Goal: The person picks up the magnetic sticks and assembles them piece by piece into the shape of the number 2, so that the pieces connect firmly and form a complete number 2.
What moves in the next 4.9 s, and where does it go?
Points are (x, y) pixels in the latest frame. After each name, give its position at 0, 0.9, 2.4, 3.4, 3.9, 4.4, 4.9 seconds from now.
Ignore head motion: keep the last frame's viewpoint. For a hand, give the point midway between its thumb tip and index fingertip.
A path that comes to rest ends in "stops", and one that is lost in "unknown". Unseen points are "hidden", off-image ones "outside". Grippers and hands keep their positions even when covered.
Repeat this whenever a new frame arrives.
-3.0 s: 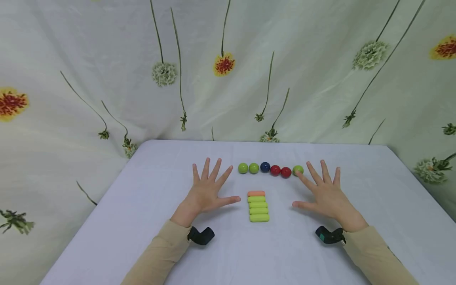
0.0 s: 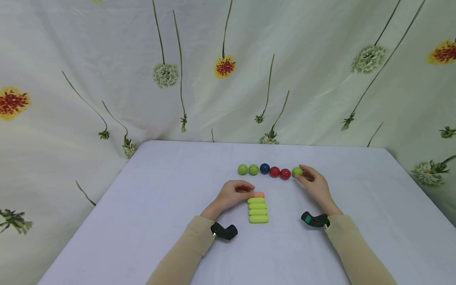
orange magnetic stick: (257, 195) (258, 189) (263, 183) stops
green magnetic ball: (297, 172) (299, 172) (288, 183) (281, 185) stops
left hand: (245, 191) (250, 188) (255, 181) unknown
right hand: (289, 170) (289, 170) (278, 182) (271, 185) stops

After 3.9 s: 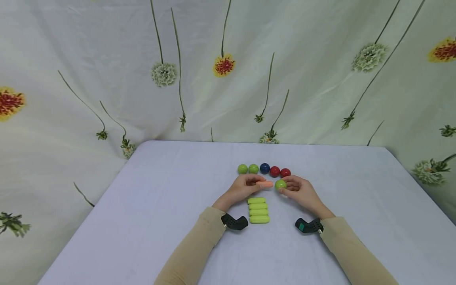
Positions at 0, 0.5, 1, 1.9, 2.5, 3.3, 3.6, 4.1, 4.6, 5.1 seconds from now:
left hand: (256, 183) (257, 183) (257, 184) (248, 180) (230, 165) (236, 170) stops

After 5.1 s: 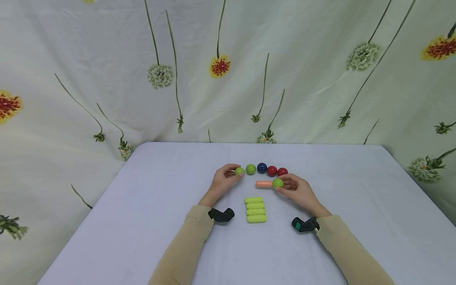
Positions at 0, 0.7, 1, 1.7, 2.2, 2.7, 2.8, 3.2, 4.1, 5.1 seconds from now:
green magnetic ball: (240, 172) (246, 178) (247, 181) stops
left hand: (232, 170) (238, 176) (240, 179) (242, 181) (242, 182) (243, 182) (242, 182) (243, 182) (243, 179) (242, 178)

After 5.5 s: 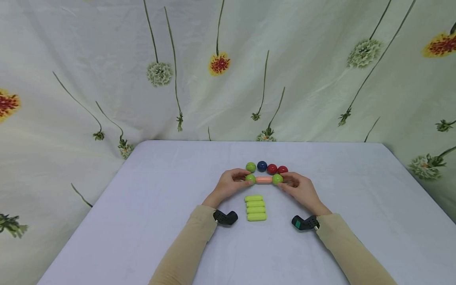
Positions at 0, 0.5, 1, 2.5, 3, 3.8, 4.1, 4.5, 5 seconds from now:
yellow-green magnetic stick: (254, 199) (254, 199) (254, 199) (254, 199) (253, 198) (260, 193) (263, 192) (271, 191) (278, 191)
right hand: (270, 180) (272, 178) (265, 177) (247, 194) (249, 196) (255, 191) (259, 192) (265, 192) (273, 192)

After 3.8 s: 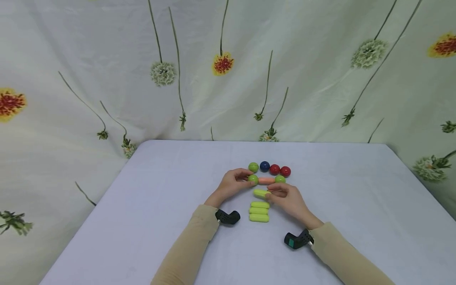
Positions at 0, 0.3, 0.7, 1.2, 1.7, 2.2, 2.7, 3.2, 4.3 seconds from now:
yellow-green magnetic stick: (262, 193) (266, 192) (273, 191) (281, 191) (284, 188) (286, 188) (286, 189) (286, 190) (283, 192)
right hand: (257, 191) (261, 192) (268, 192) (276, 193) stops

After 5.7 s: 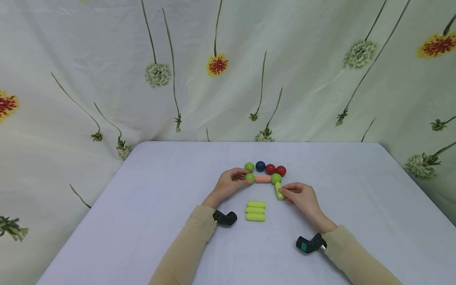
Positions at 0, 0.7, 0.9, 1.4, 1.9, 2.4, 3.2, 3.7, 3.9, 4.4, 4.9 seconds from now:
green magnetic ball: (249, 167) (249, 167) (249, 167) (249, 167) (249, 167) (249, 168) (245, 167) (244, 174) (247, 177) (257, 184) (267, 189)
left hand: (241, 177) (241, 177) (239, 172) (237, 165) (239, 165) (241, 165) (235, 165) (235, 171) (236, 175) (247, 182) (257, 187)

